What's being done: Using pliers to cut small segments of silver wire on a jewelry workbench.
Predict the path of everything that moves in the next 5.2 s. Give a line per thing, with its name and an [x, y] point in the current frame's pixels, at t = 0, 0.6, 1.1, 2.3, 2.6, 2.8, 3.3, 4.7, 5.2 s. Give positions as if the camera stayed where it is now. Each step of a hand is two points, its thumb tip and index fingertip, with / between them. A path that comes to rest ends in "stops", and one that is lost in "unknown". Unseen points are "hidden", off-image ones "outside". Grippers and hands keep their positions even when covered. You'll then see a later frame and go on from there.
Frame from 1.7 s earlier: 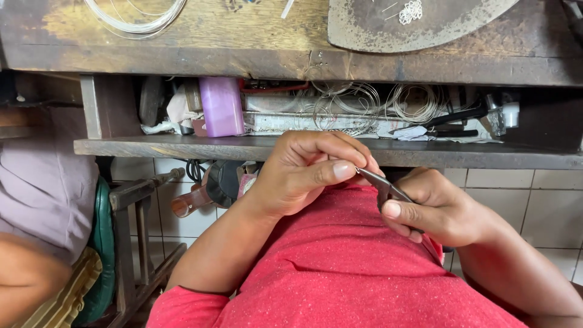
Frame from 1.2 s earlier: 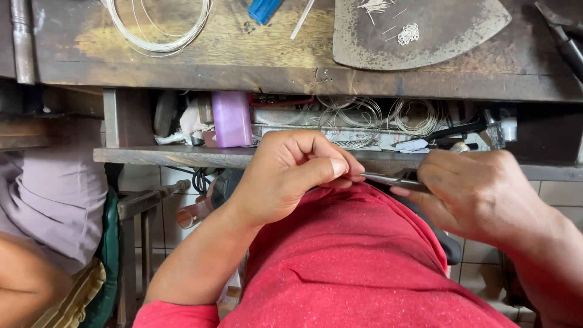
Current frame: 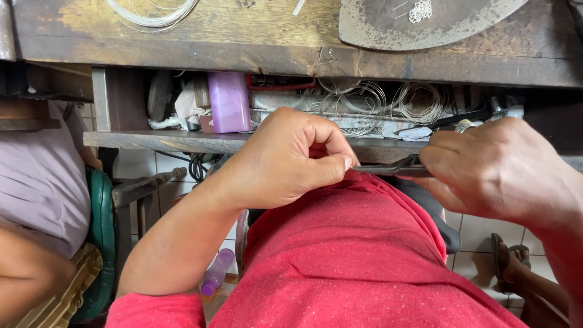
black-handled needle-nose pliers: [417, 169] [401, 169] [414, 166] [399, 184] [406, 179] [409, 168] [408, 169] [400, 170] [400, 181]
tiny bent silver wire link: hidden [351, 139] hidden [364, 160] [354, 154] [355, 147] [353, 152] [350, 137] [365, 152]
left hand: [347, 163]/[347, 174] [346, 136]/[354, 142] [346, 152]/[350, 159] [359, 157]/[363, 157] [347, 140]/[349, 148] [346, 142]/[348, 151] [349, 144]/[349, 152] [348, 135]/[353, 142] [359, 147]/[366, 148]
right hand: [410, 174]/[453, 174] [386, 169]/[418, 182] [396, 167]/[441, 174] [389, 199]/[410, 230] [387, 185]/[418, 192] [388, 170]/[430, 180] [388, 172]/[434, 181] [381, 171]/[417, 185] [390, 194]/[412, 228]

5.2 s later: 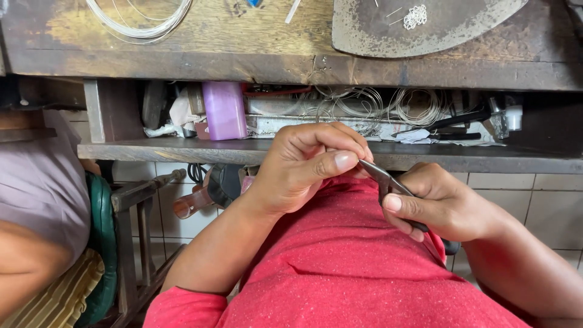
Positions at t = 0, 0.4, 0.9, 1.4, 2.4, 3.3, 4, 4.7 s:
black-handled needle-nose pliers: [395, 189] [404, 171] [400, 173] [402, 173] [407, 175] [439, 129] [523, 97] outside
tiny bent silver wire link: [359, 160] [352, 146] [348, 149] [347, 150] [349, 157] [381, 93] hidden hidden
left hand: [352, 158]/[359, 158] [342, 145]/[346, 151] [342, 144]/[347, 151] [343, 151]/[349, 153] [342, 156]/[346, 166] [333, 106]/[340, 102] [395, 55]/[376, 57] [390, 56]/[360, 64]
right hand: [385, 203]/[408, 235] [386, 174]/[424, 187] [381, 172]/[425, 188] [384, 174]/[427, 189] [389, 175]/[436, 188] [425, 140]/[471, 161] [496, 114]/[482, 149] outside

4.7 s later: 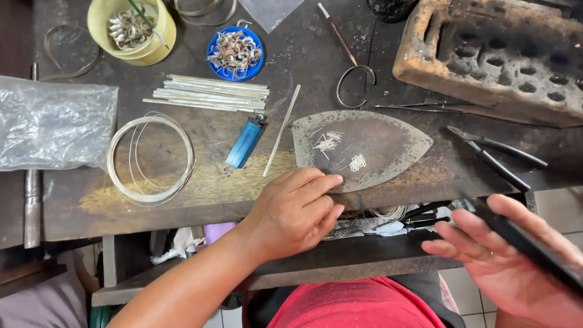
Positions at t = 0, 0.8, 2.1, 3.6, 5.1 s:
black-handled needle-nose pliers: [519, 239] [445, 236] [375, 207] [428, 183] [453, 224]
left hand: [341, 204]/[321, 208] [337, 203]/[316, 212] [324, 186]/[314, 191] [327, 176]/[324, 178] [324, 189]/[326, 191]
right hand: [553, 273]/[498, 201] [452, 240]/[422, 209] [373, 218]/[374, 192] [409, 193]/[435, 157] [485, 227]/[444, 184]

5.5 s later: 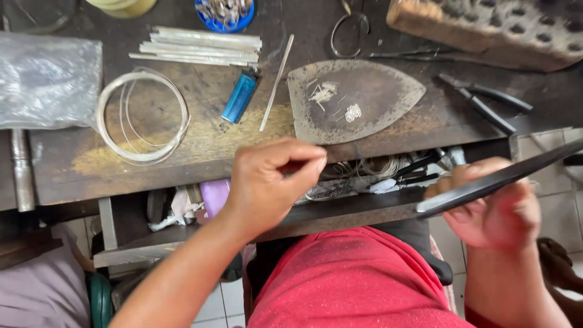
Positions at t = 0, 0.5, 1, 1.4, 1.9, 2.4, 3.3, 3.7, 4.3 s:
black-handled needle-nose pliers: [496, 180] [394, 192] [397, 157] [377, 165] [375, 164] [377, 161] [373, 160] [374, 170] [374, 169]
tiny bent silver wire link: hidden hidden [322, 115] [326, 120] [335, 132] [331, 137] [329, 138] [326, 153] [326, 155]
left hand: [322, 159]/[324, 161] [322, 184]/[317, 165] [319, 127]/[316, 107] [326, 131]/[322, 112] [331, 130]/[330, 119] [328, 138]/[327, 122] [322, 136]/[320, 120] [318, 142]/[324, 145] [319, 144]/[323, 149]
right hand: [516, 192]/[470, 181] [397, 204]/[380, 198] [382, 165]/[359, 144] [357, 175]/[377, 165] [354, 169]/[371, 182] [358, 164]/[383, 171] [356, 163]/[390, 172] [358, 174]/[391, 176] [358, 171]/[389, 173]

